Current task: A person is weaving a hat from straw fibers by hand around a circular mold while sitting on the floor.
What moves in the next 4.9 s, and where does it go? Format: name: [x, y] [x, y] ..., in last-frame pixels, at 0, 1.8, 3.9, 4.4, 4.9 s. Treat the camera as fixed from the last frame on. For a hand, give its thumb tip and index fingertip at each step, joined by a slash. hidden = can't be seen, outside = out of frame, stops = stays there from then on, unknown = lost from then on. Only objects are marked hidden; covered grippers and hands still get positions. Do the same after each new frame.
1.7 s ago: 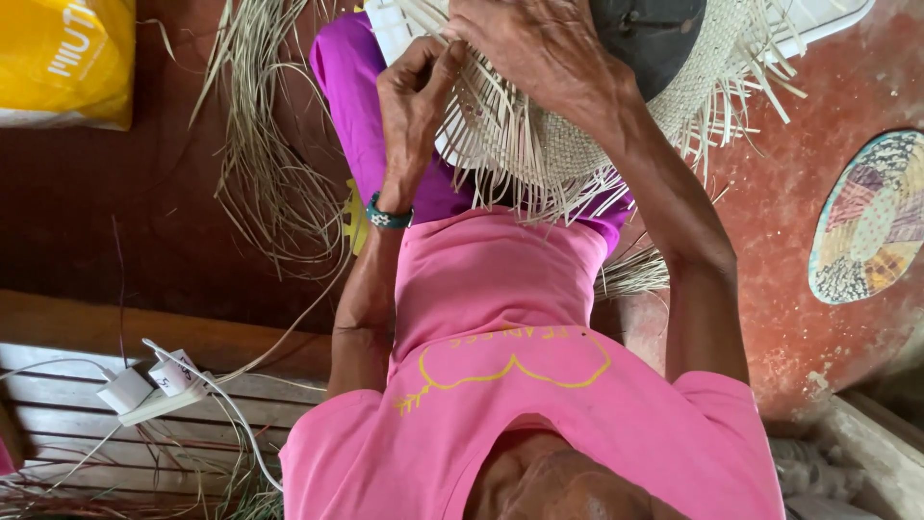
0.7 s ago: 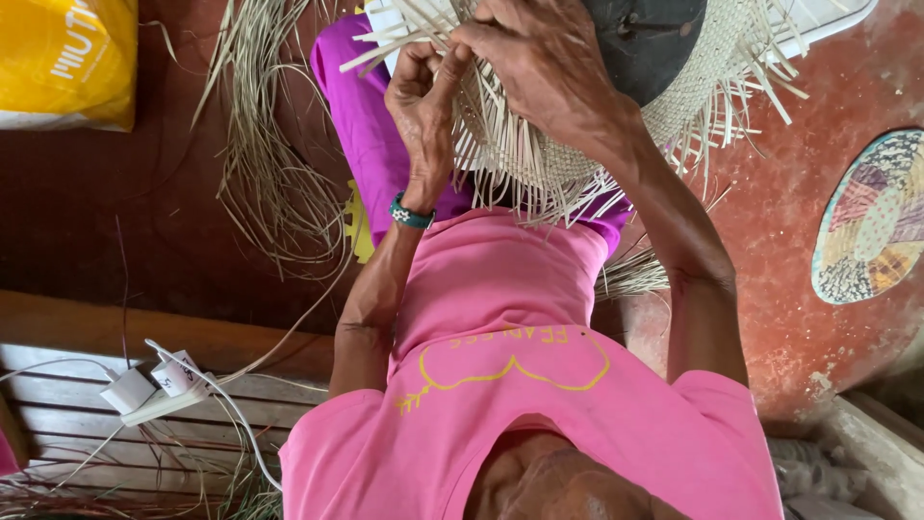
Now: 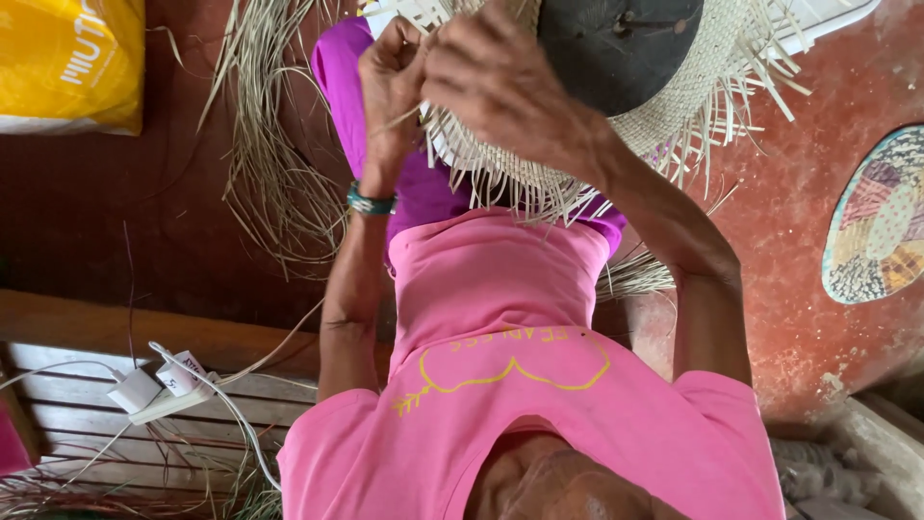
left hand: [435, 40]/[424, 59] [438, 51]/[434, 69] [459, 39]/[450, 60] [453, 34]/[453, 36] [446, 35]/[446, 57]
right hand: [439, 76]/[435, 78] [482, 23]/[469, 15] unknown

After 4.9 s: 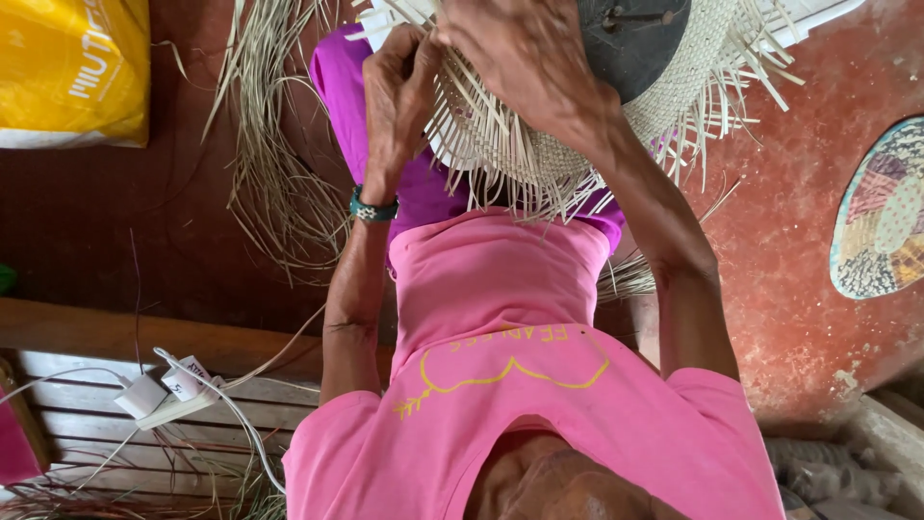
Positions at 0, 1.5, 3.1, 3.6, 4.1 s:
left hand: [438, 45]/[439, 66] [425, 40]/[418, 56] [439, 50]/[436, 51] [432, 49]/[437, 53] [441, 52]/[437, 62]
right hand: [448, 33]/[450, 32] [441, 97]/[462, 75] [451, 35]/outside [465, 50]/[437, 42] [434, 34]/[432, 13]

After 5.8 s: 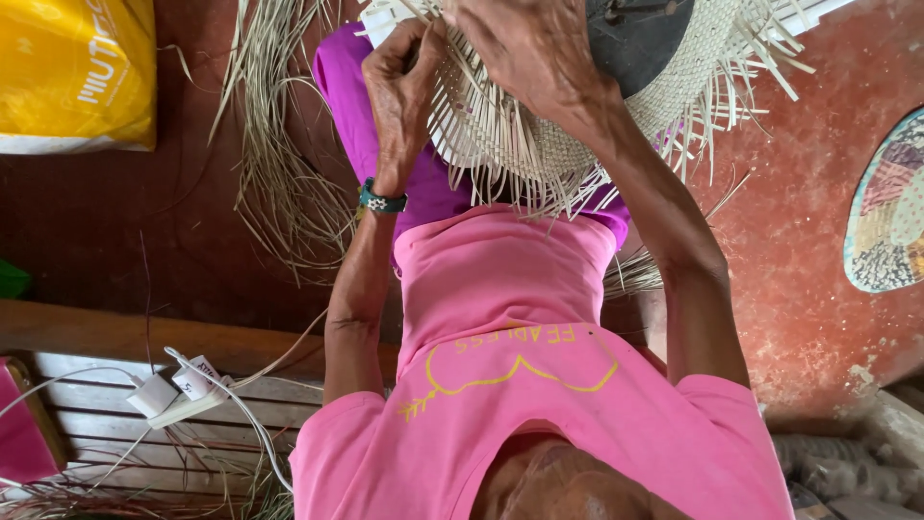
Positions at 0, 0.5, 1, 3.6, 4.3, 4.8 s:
left hand: [439, 38]/[444, 58] [441, 34]/[432, 31] [426, 32]/[436, 34] [445, 36]/[445, 31] [441, 34]/[437, 59] [461, 19]/[447, 59]

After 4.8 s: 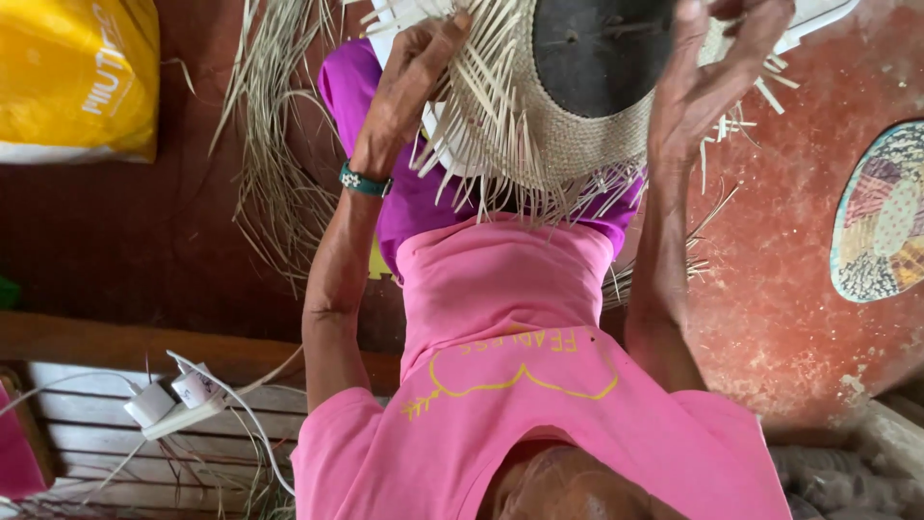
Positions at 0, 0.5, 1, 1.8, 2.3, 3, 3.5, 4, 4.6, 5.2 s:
woven straw hat on a dark round mold: [585, 84] [584, 79] [560, 81] [596, 60] [607, 57] [589, 64] [600, 45] [597, 44] [602, 35] [599, 45]
left hand: [454, 33]/[441, 71] [483, 60]/[465, 104] [457, 93]/[466, 121] [469, 48]/[462, 20] [501, 36]/outside [657, 15]/outside [750, 14]/[803, 8] [744, 20]/[809, 5] [694, 43]/[767, 13] [651, 22]/outside
right hand: [691, 0]/outside [627, 23]/[611, 31] [613, 6]/[597, 22] outside outside [621, 74]/[645, 17] [558, 76]/[557, 59] [547, 76]/[544, 63] [526, 104]/[525, 127] [526, 98]/[522, 100]

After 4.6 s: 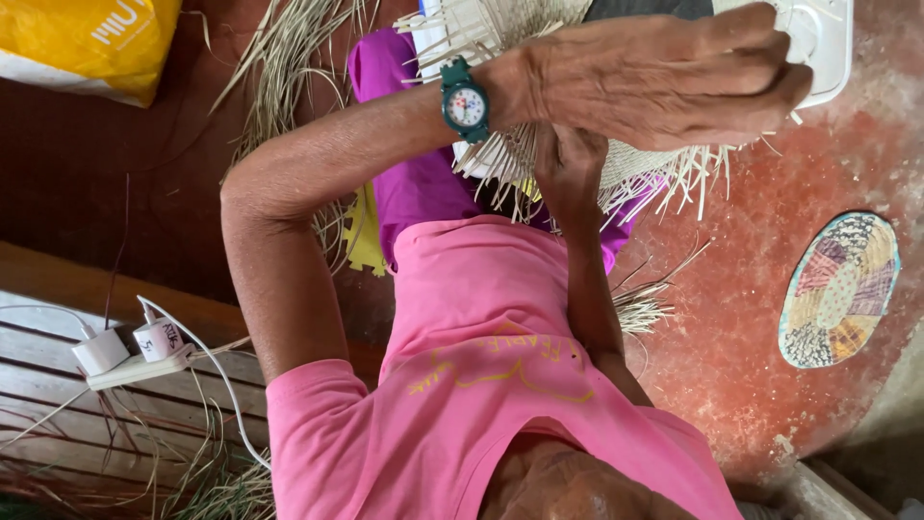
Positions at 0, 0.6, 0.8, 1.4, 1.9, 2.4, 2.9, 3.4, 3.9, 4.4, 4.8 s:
woven straw hat on a dark round mold: [621, 79] [618, 87] [614, 86] [614, 94] [602, 111] [606, 110] [607, 120] [595, 122] [588, 120] stops
left hand: [721, 97]/[787, 84] [689, 72]/[743, 47] [677, 69]/[736, 33] [519, 32]/[573, 13] [429, 85]/[417, 61] [456, 91]/[459, 83] [477, 99]/[485, 83] [480, 97]/[485, 100] [477, 92]/[486, 98] [469, 85]/[473, 106] [471, 90]/[462, 94]
right hand: [541, 127]/[537, 147] [544, 121]/[539, 122] [544, 120]/[542, 111] [573, 84]/[559, 82] [550, 60]/[534, 37] [529, 67]/[488, 44] [483, 81]/[484, 74] [495, 73]/[487, 86] [521, 98]/[489, 82] [504, 99]/[492, 98] [491, 75]/[486, 73]

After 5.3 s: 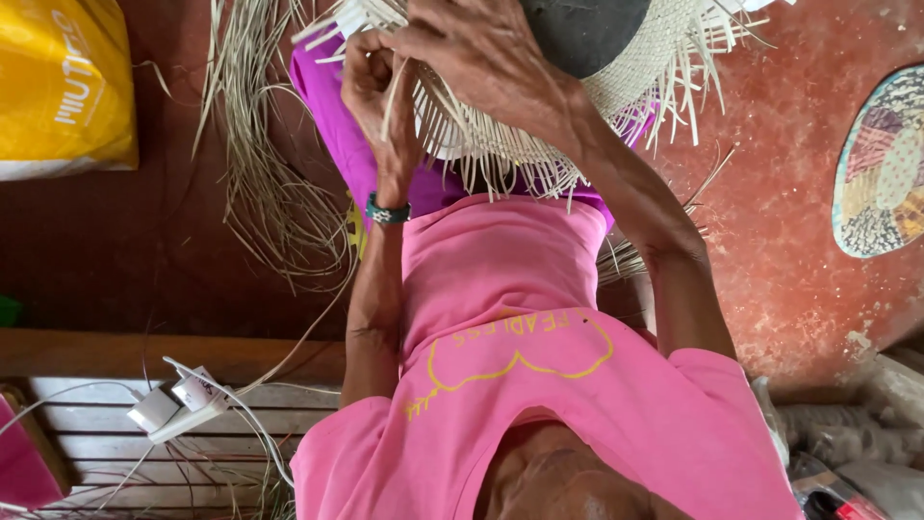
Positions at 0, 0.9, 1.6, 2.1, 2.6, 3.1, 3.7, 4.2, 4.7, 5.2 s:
left hand: [408, 49]/[397, 51] [403, 56]/[399, 58] [403, 50]/[401, 55] [396, 56]/[396, 56] [399, 54]/[409, 64] [404, 54]/[408, 60] [403, 44]/[407, 62] [409, 46]/[416, 60] [407, 47]/[412, 66] [415, 46]/[405, 44]
right hand: [426, 45]/[415, 51] [411, 72]/[430, 67] [448, 17]/outside [432, 44]/[403, 49] [416, 46]/[412, 28] [434, 31]/[400, 35] [452, 39]/[398, 22] [443, 13]/[436, 0] [414, 33]/[417, 37] [448, 37]/[394, 14]

